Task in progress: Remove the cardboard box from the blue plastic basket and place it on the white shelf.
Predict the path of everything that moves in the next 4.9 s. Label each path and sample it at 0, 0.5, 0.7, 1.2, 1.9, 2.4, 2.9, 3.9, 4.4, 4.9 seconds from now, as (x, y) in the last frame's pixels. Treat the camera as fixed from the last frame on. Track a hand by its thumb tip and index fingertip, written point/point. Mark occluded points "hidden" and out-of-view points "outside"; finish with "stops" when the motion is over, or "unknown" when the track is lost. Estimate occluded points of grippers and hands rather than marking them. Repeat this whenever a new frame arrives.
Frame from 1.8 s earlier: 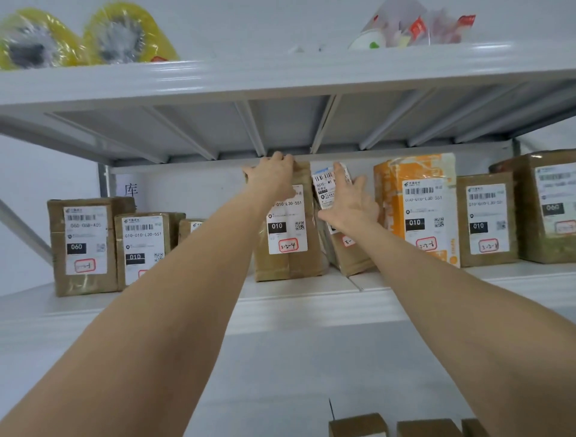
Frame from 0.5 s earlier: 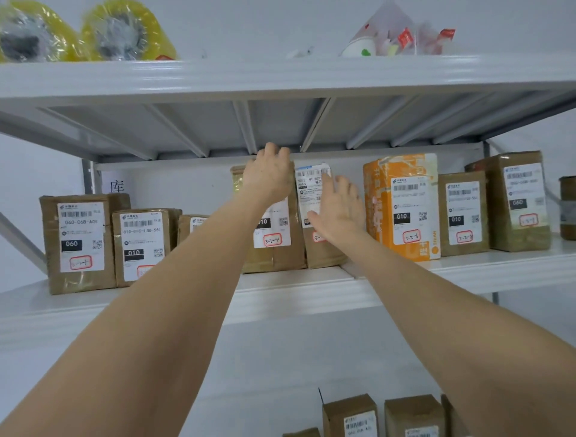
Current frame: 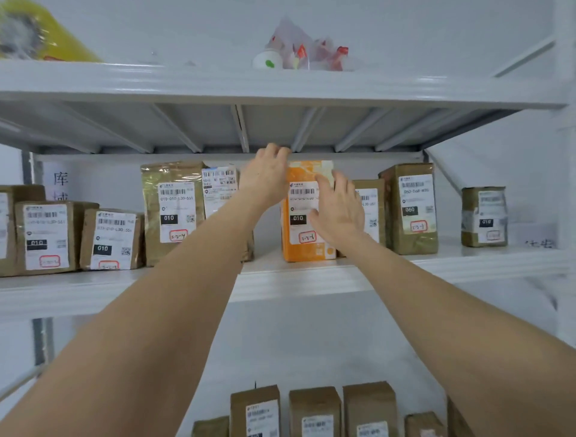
orange and white box: (308, 211) (311, 214) (310, 214) (283, 215) (279, 211) stops
flat cardboard box labeled 010: (367, 214) (367, 214) (367, 214) (340, 218) (332, 218) stops
tall cardboard box labeled 060: (410, 208) (410, 208) (410, 208) (410, 208) (410, 208) (413, 209) (389, 209) (382, 211) (378, 211) (374, 212)
left hand: (282, 173)/(285, 145) (332, 186)/(329, 145) (339, 189)/(334, 151) (310, 190)/(305, 160) (350, 170)/(346, 151) (406, 190)/(397, 184) (385, 185)/(371, 159) (378, 180)/(377, 159) (392, 183)/(379, 160) (390, 189)/(377, 165)
right hand: (314, 206)/(320, 173) (349, 212)/(362, 176) (346, 202)/(359, 167) (323, 197)/(335, 177) (356, 178)/(369, 148) (440, 195)/(449, 182) (402, 203)/(399, 193) (420, 209)/(418, 189) (406, 209)/(416, 183) (390, 208)/(401, 196)

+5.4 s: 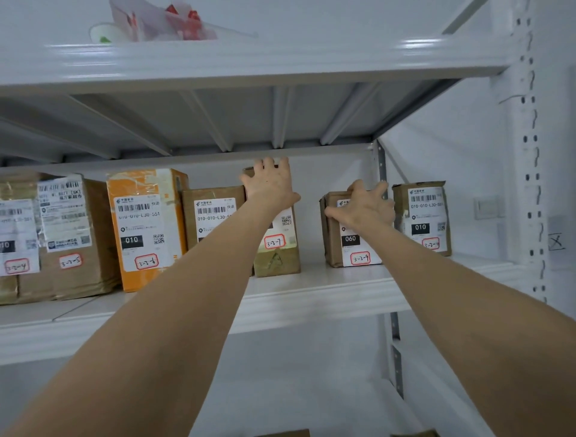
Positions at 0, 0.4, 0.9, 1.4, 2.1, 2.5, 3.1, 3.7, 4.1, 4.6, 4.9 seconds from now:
flat cardboard box labeled 010: (216, 226) (216, 226) (216, 226) (216, 226) (216, 226) (216, 226) (216, 226) (220, 234) (218, 234) (217, 234) (226, 233)
tall cardboard box labeled 060: (274, 222) (273, 217) (273, 217) (273, 217) (273, 217) (273, 217) (273, 217) (273, 219) (270, 220) (272, 211) (281, 198)
short cardboard box labeled 060: (352, 229) (348, 231) (369, 226) (368, 231) (344, 231) (344, 230) (350, 230) (339, 231) stops
left hand: (297, 193)/(281, 158) (320, 183)/(327, 162) (349, 206)/(347, 179) (327, 217)/(327, 201) (262, 201)/(273, 179) (301, 209)/(302, 197) (306, 199)/(309, 182) (219, 199)/(222, 177) (197, 198)/(205, 183) (207, 193)/(219, 180) (217, 195)/(228, 182)
right hand: (327, 208)/(354, 192) (342, 216)/(357, 185) (375, 229)/(386, 208) (369, 233)/(384, 211) (358, 241)/(368, 216) (347, 225)/(366, 189) (359, 228)/(372, 205) (274, 217)/(295, 174) (245, 223)/(286, 177) (251, 215)/(295, 168) (257, 204)/(305, 155)

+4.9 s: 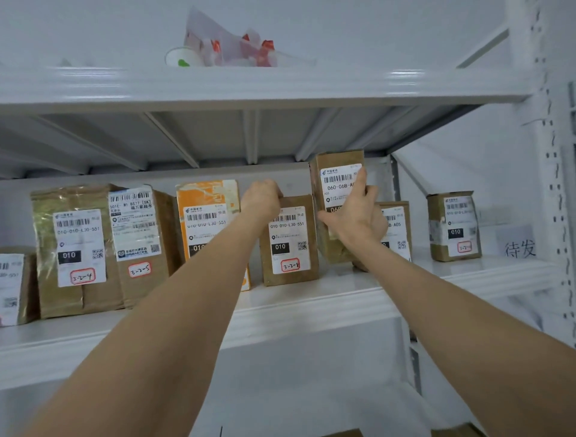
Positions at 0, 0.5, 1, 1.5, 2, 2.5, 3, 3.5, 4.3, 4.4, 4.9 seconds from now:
flat cardboard box labeled 010: (289, 240) (313, 238) (337, 238) (337, 238) (337, 238) (335, 236) (320, 235) (318, 235) (306, 239) stops
tall cardboard box labeled 060: (340, 206) (372, 175) (348, 163) (283, 217) (271, 234) (270, 236) (268, 235) (266, 234) (266, 240) stops
short cardboard box labeled 060: (389, 234) (389, 234) (389, 234) (389, 234) (389, 234) (389, 234) (389, 234) (389, 234) (412, 235) (399, 236) (377, 237)
small worn cardboard box labeled 010: (454, 226) (454, 226) (454, 226) (454, 226) (454, 226) (454, 226) (454, 226) (454, 226) (457, 226) (447, 227) (411, 229)
left hand: (273, 205)/(279, 192) (290, 206)/(296, 190) (252, 188)/(263, 170) (217, 190)/(217, 157) (218, 194)/(219, 171) (258, 187)/(266, 163) (271, 203)/(262, 176) (299, 192)/(302, 166) (411, 233)/(404, 190) (397, 234)/(391, 197) (364, 227)/(368, 199)
right hand: (318, 212)/(364, 168) (346, 179)/(405, 135) (328, 161)/(388, 124) (259, 217)/(306, 179) (249, 241)/(289, 199) (327, 214)/(343, 186) (334, 234)/(345, 230) (331, 228)/(340, 208) (437, 224)/(484, 205) (428, 228)/(464, 215) (406, 243)/(426, 226)

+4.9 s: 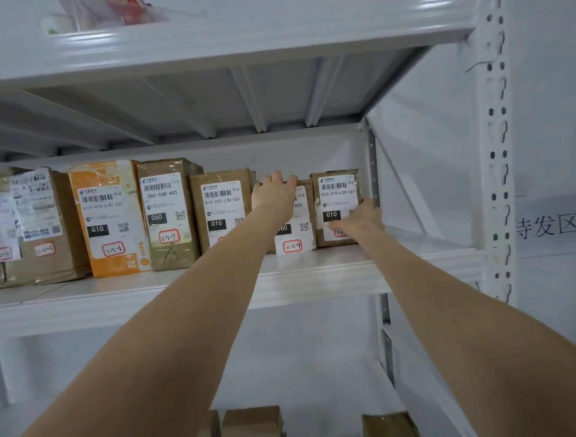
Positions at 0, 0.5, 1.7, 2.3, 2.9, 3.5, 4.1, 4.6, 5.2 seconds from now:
short cardboard box labeled 060: (288, 217) (288, 218) (272, 236) hidden hidden hidden hidden hidden hidden
small worn cardboard box labeled 010: (337, 208) (336, 208) (327, 229) hidden hidden hidden hidden hidden hidden
left hand: (281, 206)/(290, 175) (285, 208)/(290, 168) (97, 390)/(98, 341) outside outside outside outside outside outside
right hand: (330, 224)/(362, 204) (335, 232)/(362, 208) (150, 368)/(163, 324) outside outside outside outside outside outside

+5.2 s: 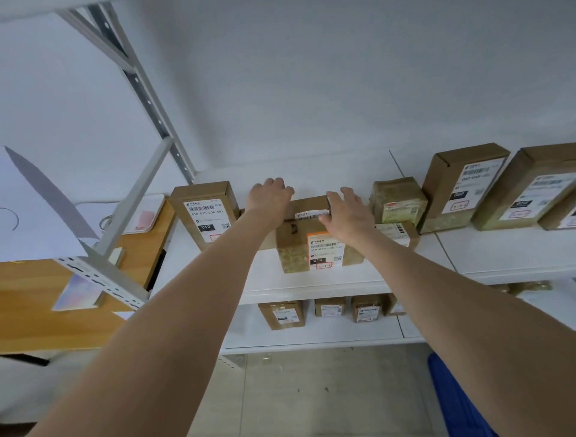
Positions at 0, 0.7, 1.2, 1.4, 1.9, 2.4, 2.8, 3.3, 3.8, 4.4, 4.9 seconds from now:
long flat cardboard box: (284, 216) (270, 223) (276, 219) (273, 219) (273, 222) (271, 223) (269, 224) (268, 225) (256, 226) stops
taped box with orange-edged label: (320, 245) (321, 243) (320, 245) (321, 245) (342, 233) (348, 240) (355, 237) (357, 237) (348, 231) (356, 230) (356, 230)
small yellow-taped box: (398, 202) (398, 202) (398, 202) (398, 202) (398, 202) (398, 202) (398, 202) (398, 202) (398, 202) (395, 194) (422, 200)
cardboard mailer box labeled 060: (462, 187) (462, 187) (462, 187) (462, 187) (462, 187) (462, 187) (462, 187) (462, 187) (462, 187) (462, 187) (489, 188)
left hand: (275, 205)/(288, 187) (214, 204)/(219, 191) (258, 208)/(267, 195) (272, 223)/(281, 207) (268, 222)/(277, 217) (270, 219)/(278, 211) (268, 217)/(274, 208) (289, 221)/(297, 206) (296, 222)/(294, 203) (381, 198)/(374, 188) (405, 199)/(399, 200)
right hand: (319, 212)/(329, 190) (296, 208)/(300, 198) (296, 227)/(316, 189) (326, 259)/(332, 213) (351, 246)/(358, 207) (361, 251)/(364, 215) (372, 237)/(372, 209) (359, 231)/(346, 210) (340, 236)/(330, 211) (399, 196)/(389, 173) (493, 169)/(462, 151)

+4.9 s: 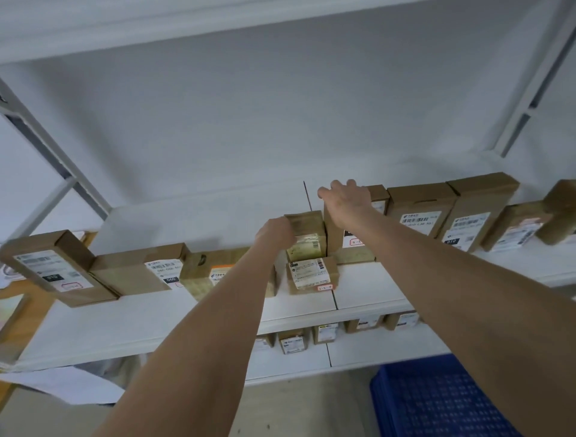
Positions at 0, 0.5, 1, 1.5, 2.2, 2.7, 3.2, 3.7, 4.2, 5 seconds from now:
taped box with orange-edged label: (225, 273) (225, 273) (231, 262) (227, 264) (226, 262) (226, 262) (226, 262) (226, 262) (229, 262) (223, 263)
tiny cardboard box with white label: (312, 275) (312, 275) (312, 275) (302, 281) (313, 276) (314, 275) (314, 275) (314, 275) (306, 277) (288, 259)
small yellow-taped box: (306, 236) (308, 236) (307, 232) (307, 232) (307, 232) (311, 234) (324, 234) (337, 235) stops
cardboard mailer box labeled 060: (355, 225) (363, 224) (363, 224) (363, 224) (363, 224) (361, 225) (375, 224) (390, 223) stops
cardboard mailer box with tab slot: (419, 214) (419, 214) (419, 214) (419, 214) (419, 214) (419, 214) (419, 214) (453, 217) stops
left hand: (287, 236)/(284, 237) (286, 240)/(280, 220) (233, 267)/(236, 239) (229, 272)/(238, 235) (293, 257)/(299, 235) (297, 241)/(303, 220) (309, 238)/(314, 216) (320, 239)/(324, 219) (264, 254)/(266, 236) (275, 261)/(273, 240)
right hand: (346, 210)/(324, 192) (312, 218)/(311, 182) (265, 259)/(263, 230) (288, 250)/(273, 230) (331, 271)/(332, 266) (365, 231)/(346, 184) (374, 232)/(360, 184) (379, 219)/(369, 185) (302, 286)/(299, 254) (295, 265)/(289, 248)

